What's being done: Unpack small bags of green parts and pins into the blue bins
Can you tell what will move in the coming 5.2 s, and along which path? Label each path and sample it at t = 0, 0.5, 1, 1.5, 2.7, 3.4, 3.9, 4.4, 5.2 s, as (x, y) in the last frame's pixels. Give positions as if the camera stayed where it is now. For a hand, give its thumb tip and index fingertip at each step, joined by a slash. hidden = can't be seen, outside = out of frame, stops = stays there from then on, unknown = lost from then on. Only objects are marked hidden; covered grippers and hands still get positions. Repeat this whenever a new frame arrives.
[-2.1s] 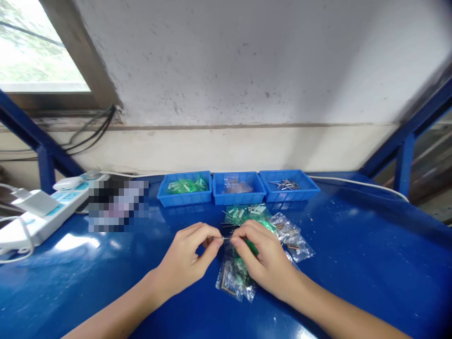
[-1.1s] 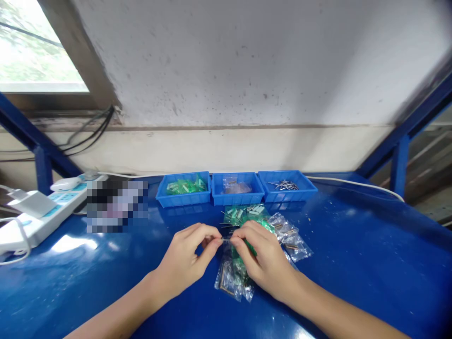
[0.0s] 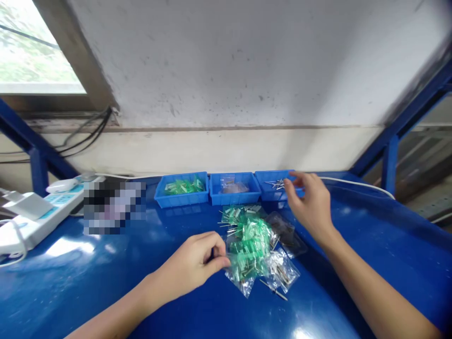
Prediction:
small clear bag of pins: hidden (226, 233) (223, 149) (238, 148) (236, 182) stops
small bag of green parts: hidden hidden hidden hidden hidden (227, 174) (237, 150) (242, 146) (238, 144)
left hand: (225, 257)/(218, 260) (223, 250)/(223, 248) (215, 141)/(218, 149) (233, 148)/(240, 149) (240, 208)/(242, 214) (226, 175)/(221, 183) (228, 145)/(235, 161) (234, 159)/(242, 147) (236, 159)/(239, 151)
right hand: (284, 182)/(285, 175) (235, 231)/(232, 221) (241, 147)/(226, 148) (247, 136)/(238, 145) (285, 127)/(279, 125) (243, 148)/(238, 158) (246, 152)/(247, 147) (247, 141)/(242, 154) (244, 146)/(236, 150)

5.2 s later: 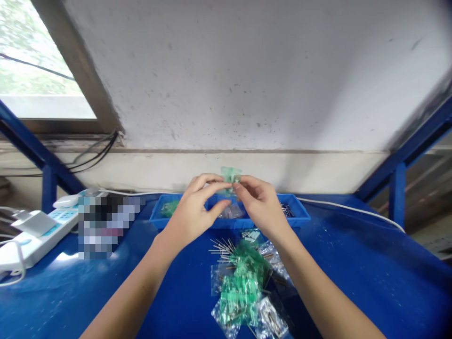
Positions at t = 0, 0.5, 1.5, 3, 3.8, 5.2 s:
small bag of green parts: (231, 177) (232, 182) (227, 178) (179, 209) stops
small clear bag of pins: hidden hidden hidden (278, 259) (234, 254) (225, 225)
left hand: (226, 196)/(231, 186) (220, 192)/(230, 181) (212, 179)/(223, 185) (207, 229)/(208, 224) (227, 273)/(237, 267) (217, 222)/(221, 233)
right hand: (234, 184)/(227, 186) (235, 182)/(223, 194) (235, 187)/(224, 180) (274, 245)/(275, 247) (236, 258)/(231, 261) (236, 241)/(215, 224)

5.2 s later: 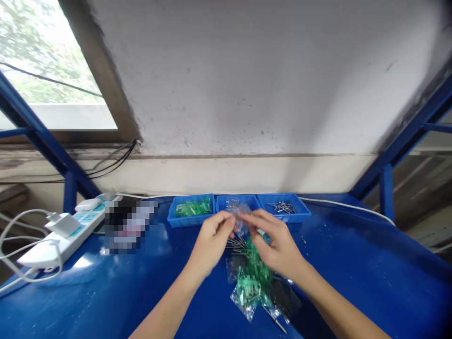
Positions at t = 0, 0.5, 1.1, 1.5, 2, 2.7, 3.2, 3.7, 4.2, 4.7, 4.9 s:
small clear bag of pins: (240, 218) (250, 189) (237, 186) (257, 183) (241, 186) (238, 208) stops
thin metal pin: hidden hidden hidden hidden hidden hidden hidden (238, 191) (242, 184) (239, 183) (242, 180)
left hand: (234, 215)/(238, 225) (250, 187)/(260, 184) (242, 174)/(243, 178) (248, 181)/(256, 178) (244, 174)/(245, 174) (251, 218)/(255, 213) (233, 231)/(238, 239) (234, 188)/(232, 200) (236, 184)/(236, 184) (232, 178)/(231, 191) (235, 181)/(233, 185)
right hand: (252, 230)/(234, 216) (260, 167)/(248, 178) (256, 181)/(243, 171) (260, 168)/(258, 185) (258, 180)/(245, 164) (267, 172)/(265, 163) (258, 180)/(253, 172) (245, 192)/(242, 191) (248, 184)/(247, 189) (246, 184)/(248, 192) (249, 181)/(253, 195)

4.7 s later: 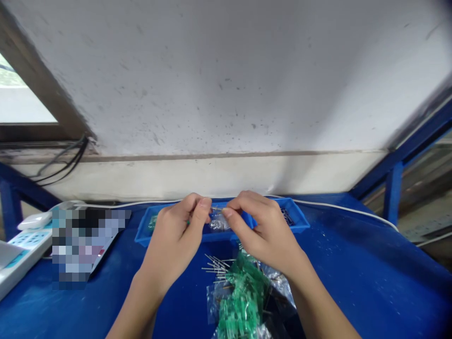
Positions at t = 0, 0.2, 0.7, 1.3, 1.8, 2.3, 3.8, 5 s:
thin metal pin: (218, 208) (222, 206) (224, 203) (270, 190) hidden hidden hidden hidden
thin metal pin: hidden hidden hidden hidden hidden (216, 270) (231, 286) hidden
left hand: (208, 202)/(209, 216) (210, 207)/(210, 211) (213, 207)/(214, 209) (222, 254)/(225, 264) (215, 265)/(215, 266) (208, 266)/(212, 272) (228, 287)/(231, 291) (226, 290)/(226, 293)
right hand: (227, 212)/(230, 223) (231, 209)/(237, 228) (233, 207)/(231, 214) (276, 186)/(278, 197) (258, 188)/(256, 185) (232, 265)/(226, 254) (237, 290)/(235, 287) (260, 269)/(255, 266)

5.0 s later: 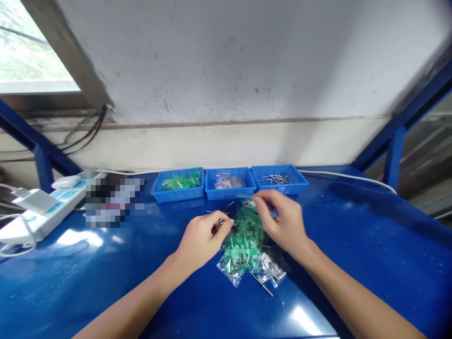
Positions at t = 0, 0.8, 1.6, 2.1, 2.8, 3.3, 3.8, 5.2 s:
small bag of green parts: (240, 250) (241, 225) (240, 219) (233, 219) (228, 214) (164, 180) (180, 181) (180, 181)
left hand: (230, 221)/(229, 227) (234, 235)/(233, 238) (221, 223)/(235, 211) (220, 209)/(228, 208) (221, 211)/(220, 206) (164, 179)/(156, 172) (173, 182)/(176, 179) (228, 221)/(227, 224)
right hand: (259, 199)/(255, 199) (245, 206)/(246, 226) (237, 219)/(231, 218) (248, 222)/(226, 207) (235, 222)/(226, 219) (236, 222)/(229, 209) (238, 222)/(231, 212) (248, 203)/(245, 200)

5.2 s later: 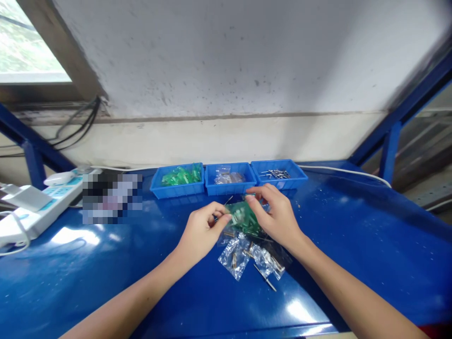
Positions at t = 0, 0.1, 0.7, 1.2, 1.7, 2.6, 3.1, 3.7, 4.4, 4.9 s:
small bag of green parts: (244, 218) (241, 215) (240, 221) (238, 218) (234, 219) (232, 217) (231, 217) (235, 213) (231, 216) (237, 216)
left hand: (230, 216)/(229, 219) (227, 211)/(226, 215) (233, 218)/(229, 220) (229, 216)/(228, 217) (232, 219)/(225, 217) (230, 218)/(230, 211) (231, 221)/(229, 214) (224, 210)/(220, 199) (227, 213)/(221, 206) (217, 219)/(224, 224)
right hand: (250, 197)/(246, 195) (250, 196)/(246, 193) (240, 204)/(241, 218) (245, 210)/(244, 213) (236, 214)/(237, 206) (232, 216)/(235, 212) (233, 218)/(233, 214) (244, 215)/(238, 213) (238, 219)/(233, 212) (245, 208)/(242, 198)

